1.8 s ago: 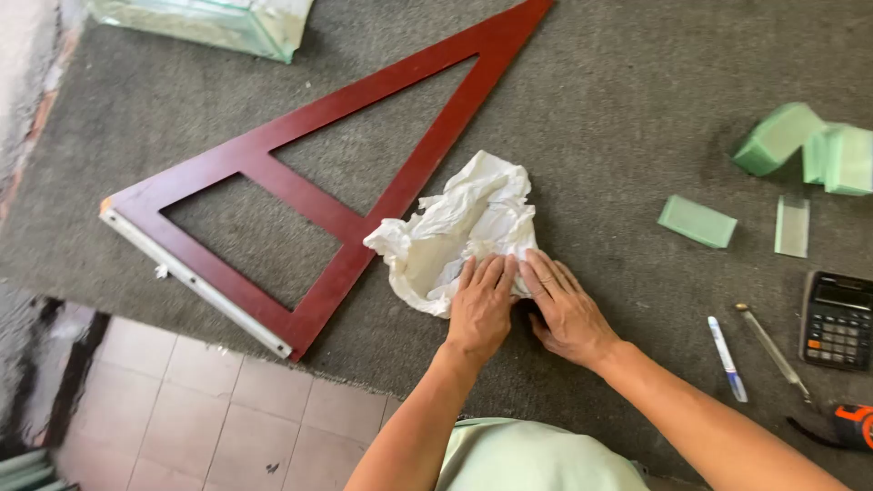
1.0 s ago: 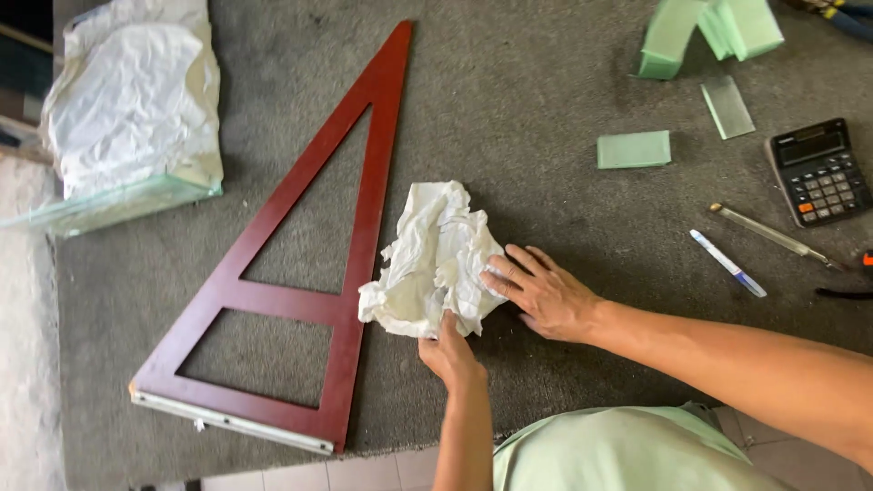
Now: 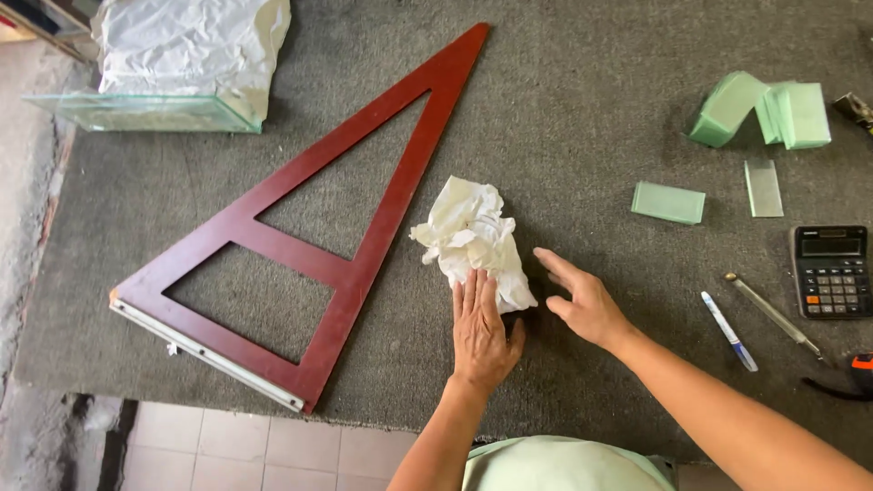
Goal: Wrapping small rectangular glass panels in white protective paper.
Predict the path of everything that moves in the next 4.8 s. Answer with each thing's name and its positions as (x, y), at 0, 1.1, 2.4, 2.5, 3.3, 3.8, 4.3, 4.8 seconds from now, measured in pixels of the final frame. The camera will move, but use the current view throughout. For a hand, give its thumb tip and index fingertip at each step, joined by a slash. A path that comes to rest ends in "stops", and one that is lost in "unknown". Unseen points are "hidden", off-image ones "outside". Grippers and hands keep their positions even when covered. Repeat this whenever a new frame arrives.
left hand: (520, 324)/(493, 280) (517, 306)/(492, 267) (467, 327)/(475, 288) (470, 326)/(474, 293) (461, 287)/(428, 264) (479, 292)/(454, 253) (471, 291)/(466, 265) (470, 275)/(463, 254)
right hand: (553, 304)/(538, 247) (517, 290)/(512, 280) (500, 319)/(487, 269) (503, 329)/(491, 282) (498, 292)/(481, 265) (500, 285)/(485, 269) (506, 277)/(509, 235) (496, 258)/(496, 235)

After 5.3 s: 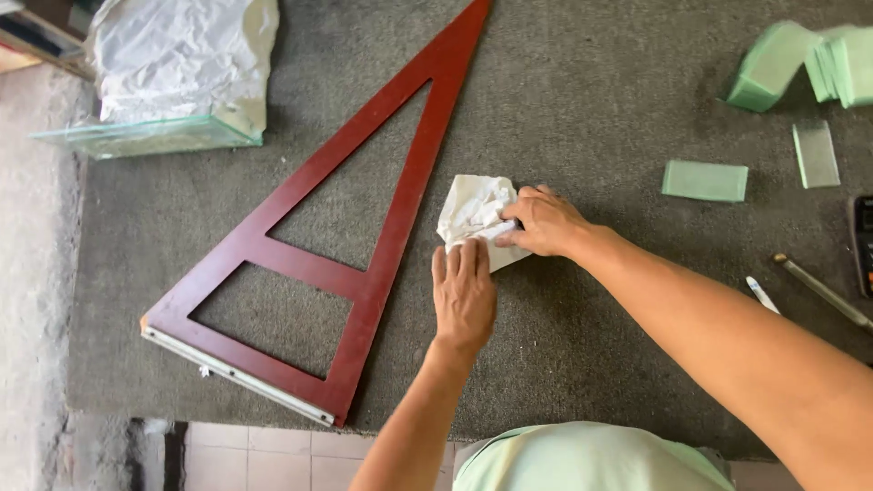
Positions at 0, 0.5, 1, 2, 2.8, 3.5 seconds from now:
white paper-wrapped bundle: (480, 220) (470, 207) (468, 207) (460, 210) (455, 198) (476, 164)
left hand: (486, 276)/(482, 242) (471, 260)/(464, 229) (465, 256)/(457, 223) (459, 229)/(451, 217) (437, 196)/(432, 190) (478, 191)/(455, 169)
right hand: (496, 244)/(507, 223) (498, 264)/(489, 235) (504, 196)/(516, 190) (489, 239)/(473, 213) (450, 181)/(452, 146) (620, 333)/(630, 303)

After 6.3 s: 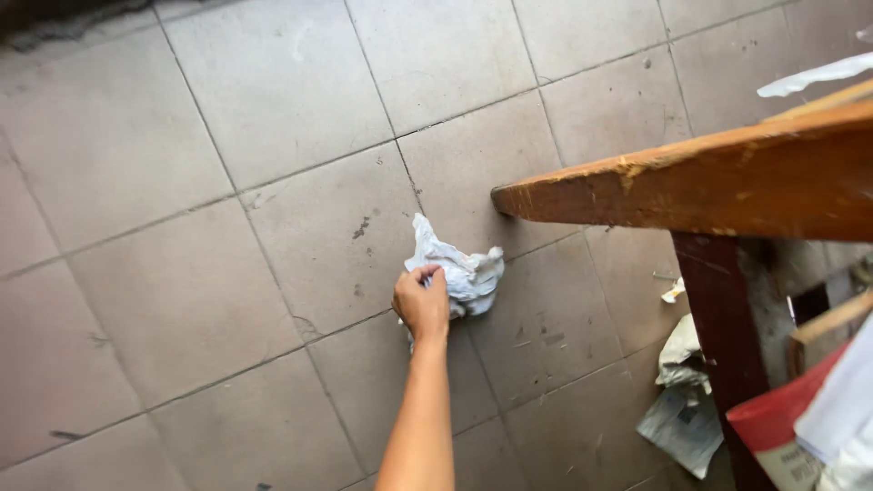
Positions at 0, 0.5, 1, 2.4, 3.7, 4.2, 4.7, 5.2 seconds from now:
torn crumpled white paper sheet: (457, 276) hidden hidden hidden outside outside outside outside
left hand: (444, 276)/(443, 274) outside outside unknown

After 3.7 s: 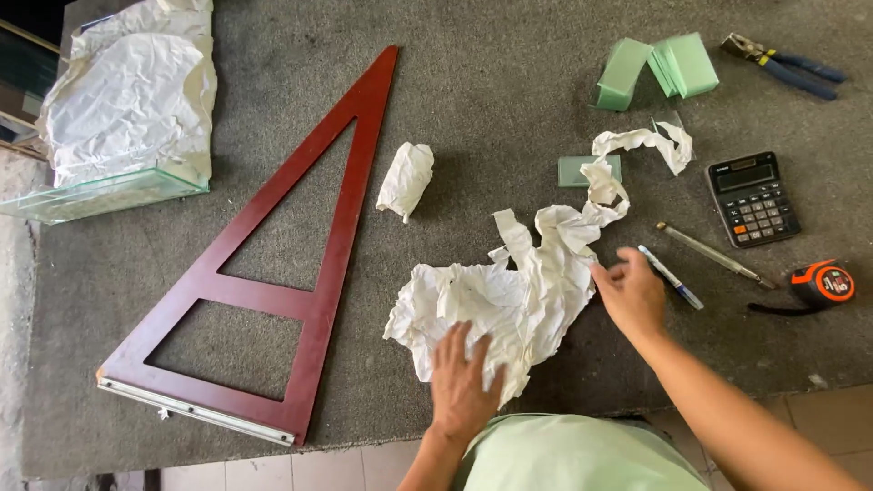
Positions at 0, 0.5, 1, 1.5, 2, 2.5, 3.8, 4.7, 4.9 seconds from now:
torn crumpled white paper sheet: (502, 300) (492, 284) (536, 257) (548, 260) (496, 269) (486, 282) (496, 286) (498, 286) (490, 288)
left hand: (510, 365)/(491, 328) (470, 349)/(502, 299) (446, 357)/(492, 307) (551, 331)/(532, 303) (495, 312)/(497, 300) (395, 270)/(369, 252) (414, 343)/(379, 340) (417, 334)/(384, 338) (416, 331)/(396, 331)
right hand: (590, 268)/(614, 255) (593, 224)/(605, 229) (666, 209)/(676, 193) (638, 225)/(636, 224) (518, 313)/(502, 284) (518, 324)/(506, 289) (555, 236)/(579, 197) (482, 347)/(470, 306) (469, 372)/(456, 325)

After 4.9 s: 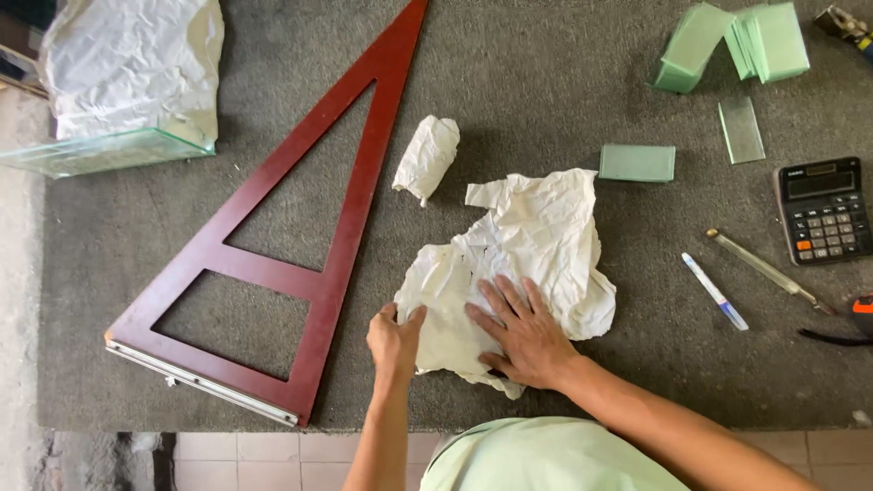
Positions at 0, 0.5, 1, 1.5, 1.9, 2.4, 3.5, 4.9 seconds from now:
torn crumpled white paper sheet: (507, 270) (529, 245) (541, 238) (527, 255) stops
stack of small glass panels: (637, 162) (637, 162) (637, 162) (637, 162) (618, 147) (616, 247) (575, 277) (585, 282)
left hand: (425, 308)/(405, 305) (546, 308)/(524, 273) (541, 333)/(522, 280) (533, 338)/(510, 301) (540, 335)/(523, 311) (620, 244)/(641, 249) (570, 271)/(577, 248) (549, 245)/(580, 257)
right hand: (477, 358)/(467, 308) (565, 290)/(562, 259) (482, 270)/(483, 222) (631, 186)/(639, 133) (619, 171)/(624, 134) (614, 271)/(622, 244) (630, 263)/(625, 238) (578, 262)/(575, 249)

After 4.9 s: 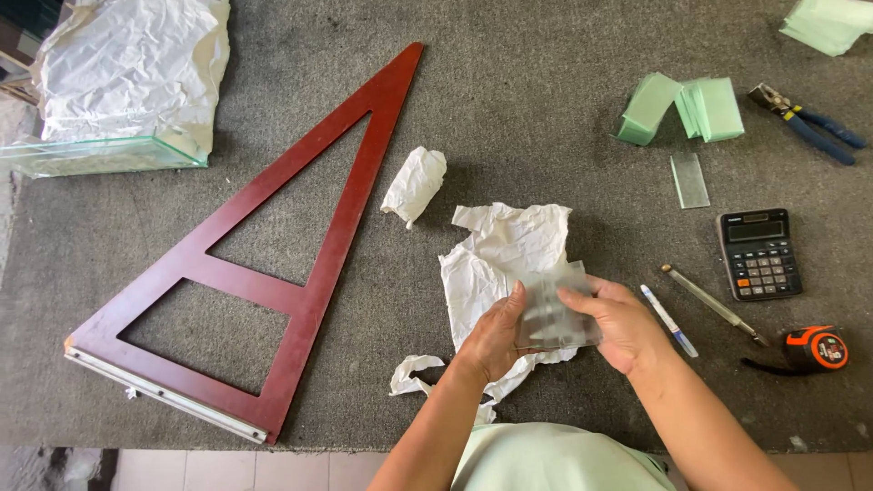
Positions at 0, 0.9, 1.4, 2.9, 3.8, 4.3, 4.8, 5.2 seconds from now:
stack of small glass panels: (555, 310) (530, 324) (518, 368) hidden (480, 317) stops
stack of small glass panels: (651, 104) (651, 104) (651, 104) (651, 104) (633, 70) (574, 258) (563, 326) (548, 346)
left hand: (524, 276)/(549, 290) (534, 294)/(557, 305) (542, 340)/(527, 323) (625, 132)/(589, 99) (627, 110)/(603, 98) (579, 270)/(572, 246) (558, 336)/(566, 313) (535, 358)/(542, 330)
right hand: (549, 291)/(546, 281) (534, 333)/(556, 270) (517, 373)/(515, 326) (565, 249)/(568, 239) (585, 238)/(586, 231) (604, 232)/(581, 243) (606, 313)/(599, 289) (575, 331)/(573, 323)

